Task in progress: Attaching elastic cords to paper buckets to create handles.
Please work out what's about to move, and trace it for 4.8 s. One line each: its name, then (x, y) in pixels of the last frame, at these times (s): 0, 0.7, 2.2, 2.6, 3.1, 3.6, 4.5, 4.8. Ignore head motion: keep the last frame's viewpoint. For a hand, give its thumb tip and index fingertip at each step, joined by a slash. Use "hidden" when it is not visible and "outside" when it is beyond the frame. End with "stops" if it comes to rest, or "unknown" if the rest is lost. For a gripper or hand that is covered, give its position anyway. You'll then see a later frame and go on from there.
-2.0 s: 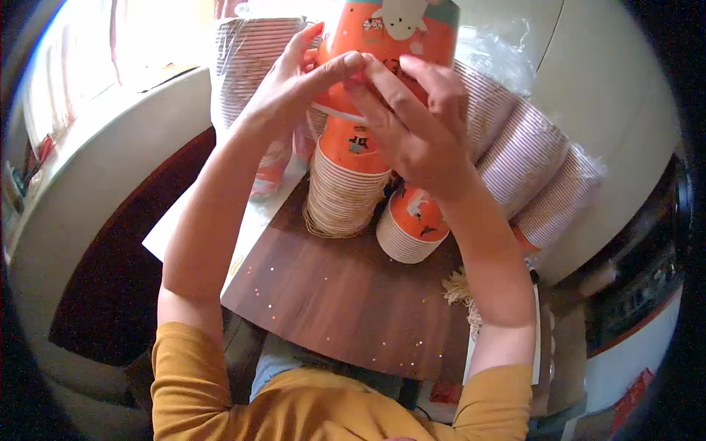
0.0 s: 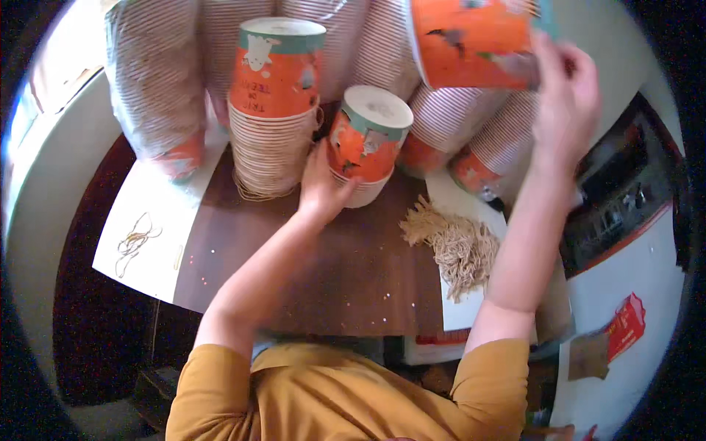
orange Halloween paper bucket: (477, 42) (324, 234) (334, 226) stops
beige cord: hidden hidden hidden hidden (499, 189) (398, 233) (351, 168) (439, 155)
left hand: (361, 180)/(329, 137) (273, 279)/(285, 260) (301, 360)/(296, 346) (312, 348)/(310, 340) (319, 309)/(324, 300) (392, 251)/(387, 233) (330, 180)/(341, 158) (329, 298)/(337, 268)
right hand: (512, 42)/(521, 50) (464, 239)/(467, 232) (462, 235)/(463, 232) (462, 240)/(463, 233) (510, 162)/(504, 167) (418, 214)/(400, 211) (357, 170)/(351, 160) (392, 134)/(389, 136)

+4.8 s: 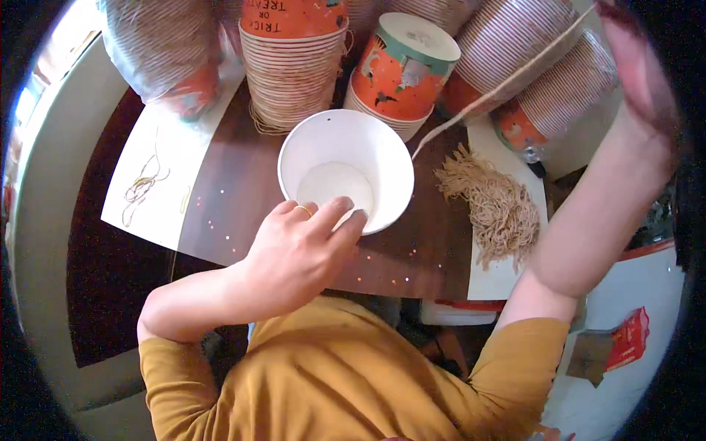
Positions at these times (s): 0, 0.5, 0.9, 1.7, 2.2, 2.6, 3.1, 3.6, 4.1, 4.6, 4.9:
orange Halloween paper bucket: (345, 171) (353, 182) (352, 186) (350, 184) (351, 185) (351, 185) (352, 185) (352, 178) (369, 164) (377, 173) (377, 177)
beige cord: (502, 86) (352, 208) (329, 222) (324, 234) (319, 230) (316, 230) (313, 231) (326, 228) (344, 185) (363, 245) (379, 250)
left hand: (341, 256)/(353, 220) (287, 220)/(305, 198) (292, 247)/(287, 229) (295, 246)/(295, 224) (294, 246)/(294, 227) unknown
right hand: (435, 46)/(430, 51) (348, 219)/(349, 213) (329, 224)/(332, 222) stops

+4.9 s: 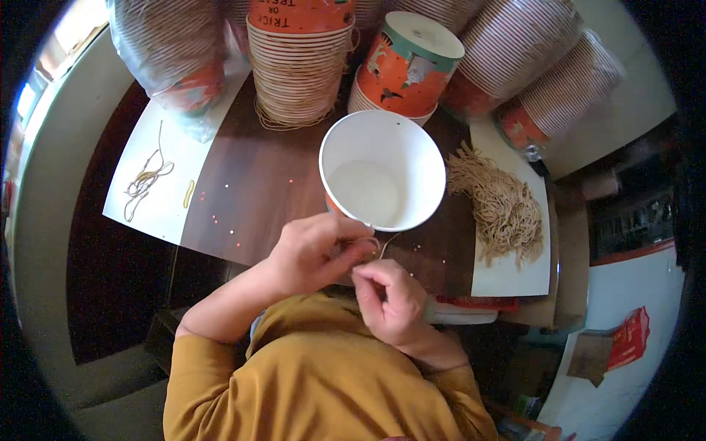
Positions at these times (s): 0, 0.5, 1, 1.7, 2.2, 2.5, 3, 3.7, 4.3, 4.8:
orange Halloween paper bucket: (383, 171) (379, 179) (376, 172) (294, 156) (297, 156) (304, 157) (300, 154) (322, 162) (316, 187) (373, 202)
beige cord: (385, 245) (376, 259) (346, 234) (323, 232) (321, 231) (322, 234) (314, 233) (306, 245) (314, 279) (359, 210)
left hand: (360, 249)/(366, 231) (341, 268)/(355, 251) (330, 244)/(336, 237) (317, 232)/(309, 225) (308, 237)/(310, 225) (312, 240)/(311, 230) (302, 240)/(297, 235) (307, 268)/(305, 253) (283, 320)/(272, 302) (175, 125)/(209, 119)
right hand: (354, 279)/(358, 267) (382, 266)/(396, 256) (355, 247)/(359, 234) (328, 229)/(314, 219) (328, 224)/(314, 220) (334, 218)/(318, 218) (341, 208)/(327, 213) (307, 258)/(305, 235) (342, 261)/(343, 256) (437, 240)/(437, 227)

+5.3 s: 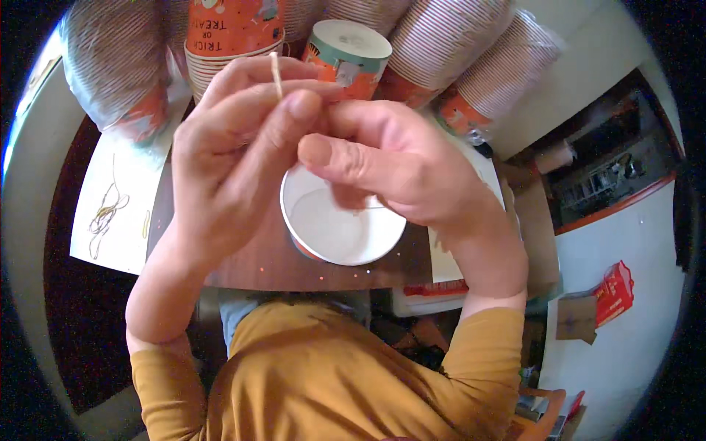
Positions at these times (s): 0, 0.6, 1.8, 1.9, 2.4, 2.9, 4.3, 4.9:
orange Halloween paper bucket: (342, 220) (342, 220) (342, 220) (342, 220) (342, 220) (341, 206) (338, 196) (338, 196)
beige cord: (280, 94) (303, 170) (311, 179) (327, 204) (338, 228) (335, 227) (308, 203) (318, 234)
left hand: (301, 107)/(317, 95) (317, 186)/(304, 180) (295, 184)/(297, 168) (273, 183)/(271, 147) (248, 205)/(244, 195) (276, 210)/(278, 195) (266, 222)/(263, 217) (278, 213)/(288, 217)
right hand: (312, 141)/(298, 167) (328, 188)/(305, 132) (307, 186)/(304, 186) (310, 190)/(308, 191) (308, 207)/(313, 209) (305, 203)/(309, 206) (291, 232)/(309, 214) (332, 255)/(334, 234)

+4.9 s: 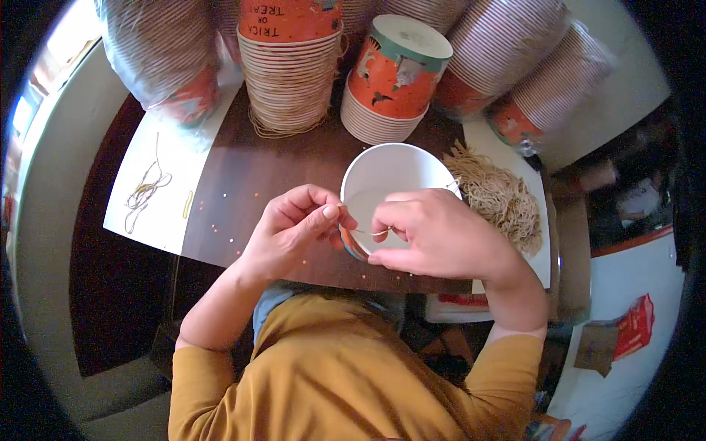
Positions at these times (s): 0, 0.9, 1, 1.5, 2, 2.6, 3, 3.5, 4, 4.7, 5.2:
orange Halloween paper bucket: (399, 193) (399, 193) (399, 193) (400, 201) (407, 187) (362, 158) (313, 149) (322, 154) (315, 154) (296, 157) (303, 153)
beige cord: (370, 233) (352, 226) (358, 226) (357, 231) (360, 237) (335, 214) (298, 195) (304, 174) (308, 172) (299, 177) (305, 172)
left hand: (330, 207)/(340, 211) (333, 239)/(331, 231) (337, 240)/(336, 232) (340, 246)/(341, 239) (353, 244)/(349, 236) (323, 221)/(319, 215) (308, 218)/(302, 215) (305, 220)/(300, 218) (305, 223)/(300, 218) (301, 230)/(296, 226) (302, 225)/(301, 219)
right hand: (380, 255)/(385, 233) (378, 231)/(373, 218) (373, 240)/(368, 223) (367, 253)/(374, 245) (372, 254)/(377, 245) (349, 230)/(347, 214) (327, 218)/(320, 213) (331, 227)/(333, 219) (317, 226)/(315, 211) (321, 216)/(312, 214) (318, 214)/(305, 214)

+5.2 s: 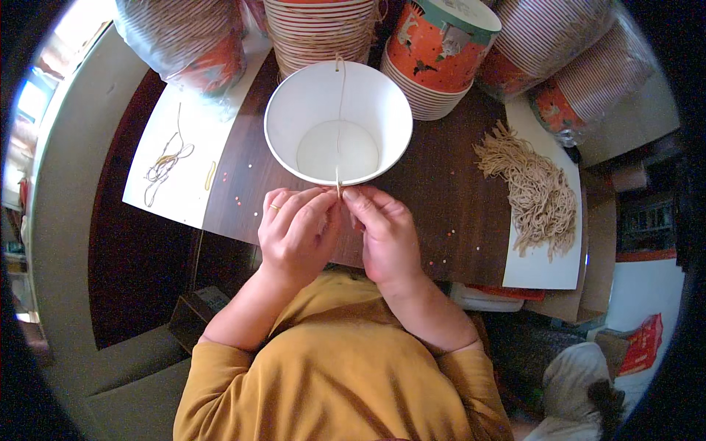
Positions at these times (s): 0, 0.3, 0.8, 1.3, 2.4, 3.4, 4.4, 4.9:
orange Halloween paper bucket: (338, 122) (334, 125) (337, 124) (336, 124) (339, 125) (343, 129) (328, 130) (323, 129)
beige cord: (339, 143) (341, 145) (341, 144) (341, 145) (324, 147) (306, 145) (328, 138) (325, 146)
left hand: (332, 201)/(332, 195) (331, 203)/(331, 202) (329, 199)/(331, 199) (327, 203)/(329, 200) (319, 198)/(323, 196) (272, 177)/(284, 177) (330, 196)/(318, 164) (336, 193)/(321, 182)
right hand: (351, 191)/(337, 190) (352, 193)/(337, 191) (351, 191)/(337, 191) (354, 188)/(341, 191) (368, 198)/(373, 185) (349, 200)/(348, 182) (370, 185)/(362, 162) (364, 192)/(362, 183)

